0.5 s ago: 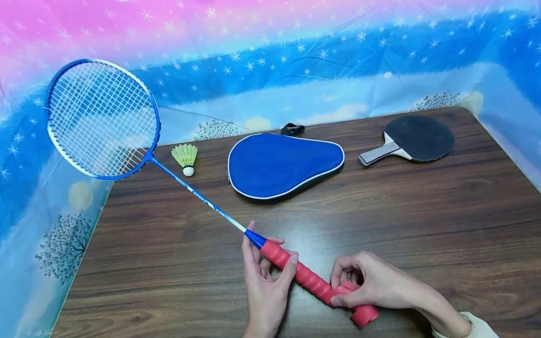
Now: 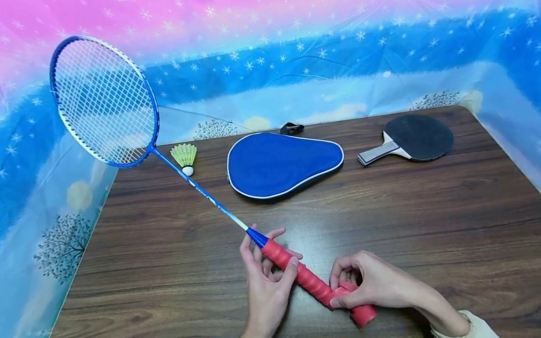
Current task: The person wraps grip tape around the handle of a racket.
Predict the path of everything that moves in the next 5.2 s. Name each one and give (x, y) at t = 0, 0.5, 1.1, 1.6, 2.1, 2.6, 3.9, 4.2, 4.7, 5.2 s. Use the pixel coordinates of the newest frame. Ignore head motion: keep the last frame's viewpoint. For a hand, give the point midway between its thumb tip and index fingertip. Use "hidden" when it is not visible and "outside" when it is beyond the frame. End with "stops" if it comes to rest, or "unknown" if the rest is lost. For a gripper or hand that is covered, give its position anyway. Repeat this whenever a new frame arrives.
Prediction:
blue and white badminton racket: (184, 176) (185, 173) (193, 167) (185, 169) (204, 156) (188, 177) (177, 177) (174, 180) (177, 177) (182, 177)
red grip tape: (337, 295) (336, 291) (336, 290) (336, 290) (335, 293) (336, 290) (337, 287) stops

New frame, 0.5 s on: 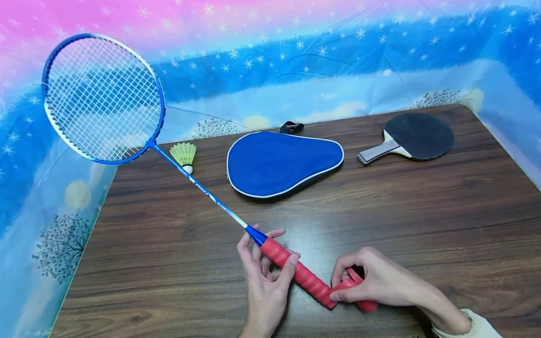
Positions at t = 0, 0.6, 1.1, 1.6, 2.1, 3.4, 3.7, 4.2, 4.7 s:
blue and white badminton racket: (184, 172) (192, 166) (184, 169) (203, 155) (187, 177) (176, 176) (173, 179) (176, 176) (181, 176)

